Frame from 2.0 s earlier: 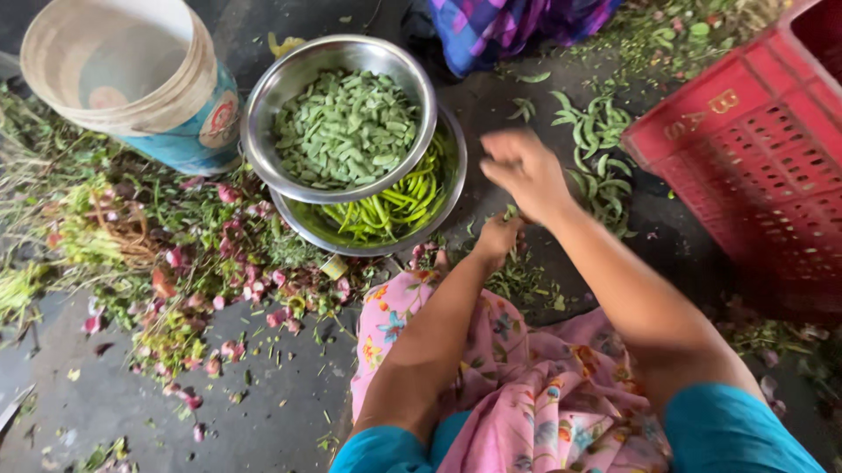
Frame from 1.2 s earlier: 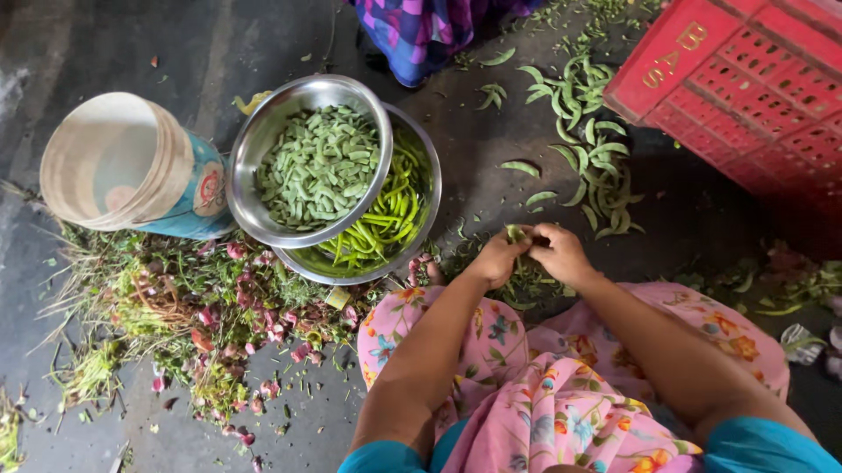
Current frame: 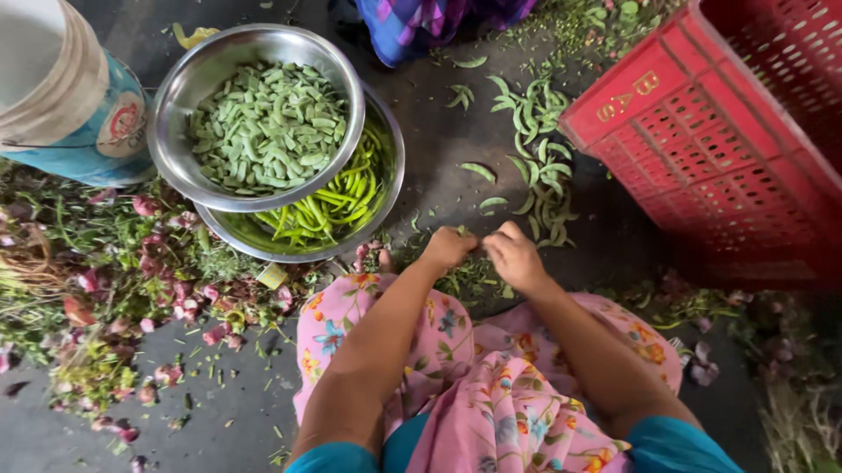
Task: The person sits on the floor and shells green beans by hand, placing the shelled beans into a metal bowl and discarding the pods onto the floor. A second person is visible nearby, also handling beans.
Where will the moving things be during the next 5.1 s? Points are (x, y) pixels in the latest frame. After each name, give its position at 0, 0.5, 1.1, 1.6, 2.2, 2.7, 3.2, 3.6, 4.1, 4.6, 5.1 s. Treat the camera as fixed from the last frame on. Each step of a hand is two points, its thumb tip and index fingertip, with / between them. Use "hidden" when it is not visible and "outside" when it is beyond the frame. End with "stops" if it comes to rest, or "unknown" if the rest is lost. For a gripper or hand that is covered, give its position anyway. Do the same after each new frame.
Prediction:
green bean pod: hidden hidden hidden hidden (511, 249) (483, 243) (493, 230) (476, 237) (478, 246) hidden hidden
green bean pod: hidden hidden hidden hidden hidden hidden hidden hidden hidden (546, 210) (475, 245)
left hand: (472, 243)/(472, 246) (486, 246)/(481, 240) (477, 237)/(482, 236) (476, 245)/(473, 241) (468, 251)/(457, 251) (487, 239)/(491, 239) (473, 227)/(469, 228) (472, 238)/(469, 234) (477, 249)/(479, 244) (462, 257)/(460, 251) (475, 247)/(473, 241)
right hand: (485, 246)/(486, 242) (491, 244)/(490, 237) (501, 232)/(498, 232) (490, 246)/(489, 241) (506, 234)/(501, 234) (479, 256)/(474, 255) (490, 239)/(495, 237) (487, 250)/(493, 243) (488, 256)/(492, 253) (561, 201)/(561, 203) (494, 249)/(488, 233)

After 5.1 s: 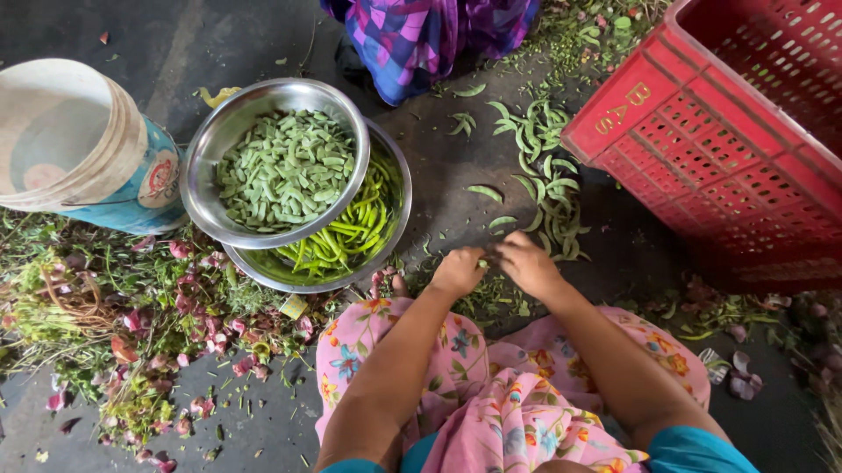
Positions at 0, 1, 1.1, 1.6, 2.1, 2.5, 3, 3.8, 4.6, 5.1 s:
green bean pod: (485, 261) (516, 258) (488, 251) (490, 253) (491, 256) (486, 262) hidden hidden hidden hidden
left hand: (485, 264)/(483, 258) (485, 250)/(489, 255) (485, 253)/(486, 256) (465, 230)/(471, 234) (492, 260)/(481, 253) (488, 264)/(485, 256) (486, 259)/(472, 268) (482, 253)/(487, 247) (479, 262)/(474, 262) (486, 261)/(487, 252)
right hand: (503, 263)/(496, 249) (512, 245)/(507, 238) (493, 256)/(493, 253) (474, 318)/(475, 310) (494, 267)/(499, 256) (495, 271)/(500, 265) (516, 244)/(508, 247) (492, 264)/(492, 257) (487, 270)/(493, 269) (490, 255)/(490, 255)

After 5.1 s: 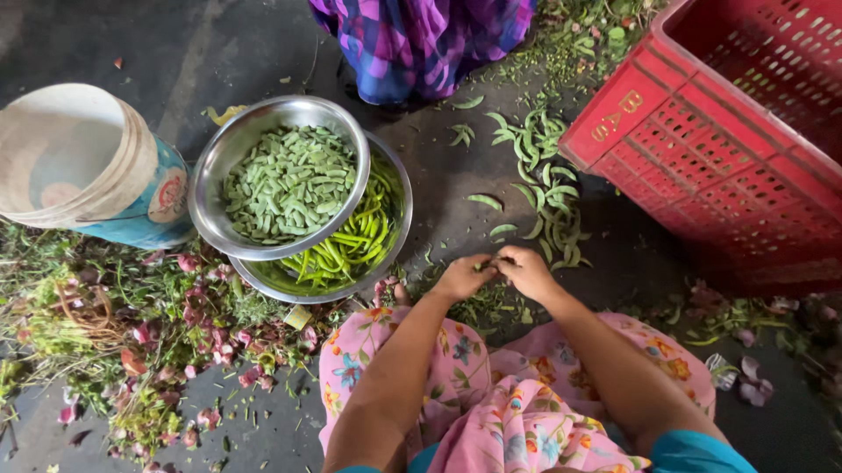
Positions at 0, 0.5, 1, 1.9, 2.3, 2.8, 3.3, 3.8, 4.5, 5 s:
green bean pod: hidden hidden hidden (519, 253) (486, 270) (487, 260) (500, 272) (497, 262) (490, 268) hidden
left hand: (492, 272)/(494, 262) (491, 267)/(488, 257) (483, 271)/(483, 264) (471, 272)/(463, 272) (487, 271)/(489, 278) (489, 264)/(491, 267) (513, 276)/(513, 258) (502, 261)/(494, 253) (488, 269)/(486, 265) (473, 277)/(471, 276)
right hand: (497, 265)/(497, 266) (512, 254)/(514, 254) (502, 272)/(496, 249) (524, 240)/(524, 244) (497, 273)/(491, 273) (498, 266)/(500, 264) (522, 257)/(513, 257) (498, 278)/(493, 266) (499, 276)/(503, 267) (509, 265)/(512, 266)

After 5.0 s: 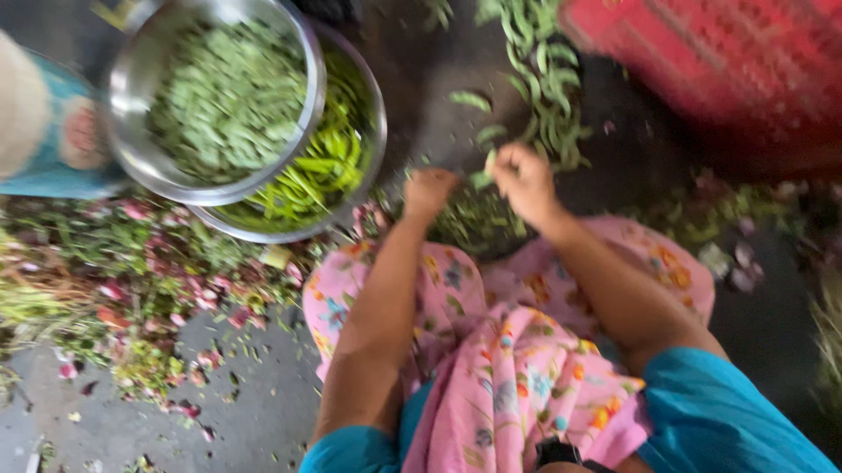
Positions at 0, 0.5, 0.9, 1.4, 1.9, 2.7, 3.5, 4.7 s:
green bean pod: (484, 173) (502, 184) (501, 168) hidden hidden hidden hidden hidden
green bean pod: hidden hidden hidden (551, 152) (499, 183) (477, 177) hidden hidden
handful of snapped bean pieces: hidden hidden hidden (563, 166) (515, 200) (545, 172) hidden (308, 83)
left hand: (454, 182)/(453, 180) (481, 197)/(484, 185) (469, 196)/(471, 194) (438, 212)/(435, 210) (486, 195)/(486, 191) (466, 178)/(478, 169) (486, 198)/(484, 196) (440, 158)/(432, 145)
right hand: (493, 168)/(497, 169) (503, 172)/(506, 174) (504, 197)/(493, 179) (557, 140)/(553, 142) (504, 174)/(493, 175) (544, 143)/(537, 158) (507, 202)/(503, 194) (326, 77)/(326, 61)

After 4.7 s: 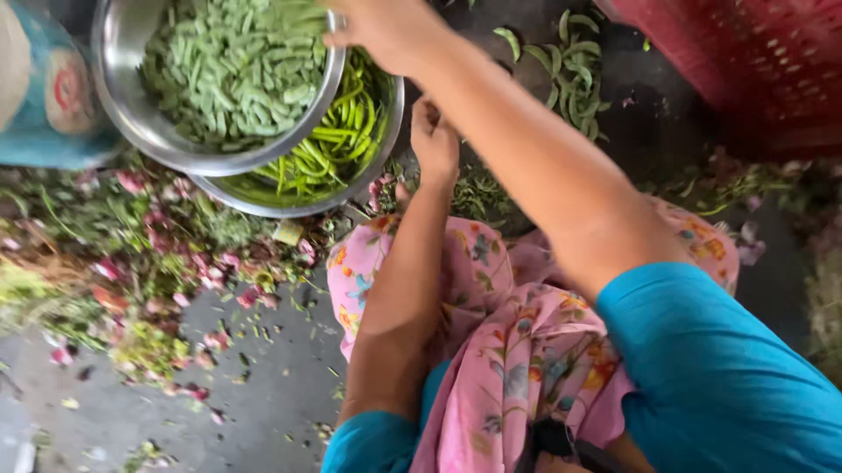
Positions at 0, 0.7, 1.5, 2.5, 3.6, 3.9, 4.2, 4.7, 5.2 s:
small bunch of green bean pods: hidden (554, 110) (553, 88) (448, 98) (493, 143) (497, 141) (471, 127) (490, 128) (496, 136)
left hand: (447, 110)/(437, 96) (477, 121)/(465, 104) (498, 114)/(483, 102) (467, 93)/(470, 90) (500, 152)/(489, 135) (499, 154)/(487, 143) (498, 130)/(481, 135) (496, 139)/(493, 129) (489, 145)/(484, 138)
right hand: (327, 10)/outside (573, 93)/(592, 77) (556, 75)/(555, 71) (474, 134)/(484, 70) (511, 142)/(507, 126) (512, 140)/(511, 124) (514, 136)/(517, 122) (511, 146)/(509, 129) (512, 149)/(510, 145)

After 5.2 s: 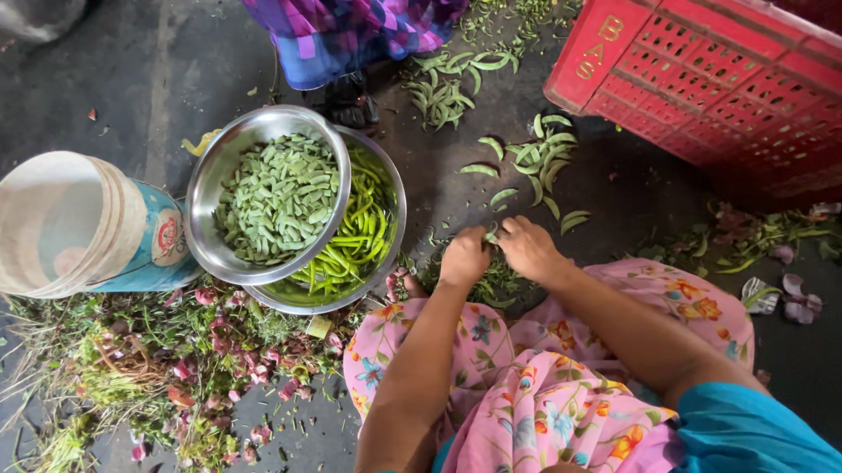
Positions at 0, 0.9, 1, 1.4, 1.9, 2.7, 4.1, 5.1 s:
small bunch of green bean pods: (491, 236) (475, 217) (480, 217) (484, 230) (464, 223) (481, 232) (469, 229) (462, 233)
left hand: (486, 244)/(481, 238) (484, 223)/(479, 226) (483, 226)/(479, 223) (487, 243)/(482, 237) (486, 228)/(490, 231) (485, 239)/(481, 232) (482, 238)/(473, 235) (477, 238)/(463, 239)
right hand: (506, 246)/(503, 243) (497, 223)/(493, 214) (501, 229)/(495, 219) (504, 242)/(503, 240) (508, 217)/(506, 214) (498, 241)/(497, 232) (498, 249)/(497, 232) (552, 178)/(550, 182)

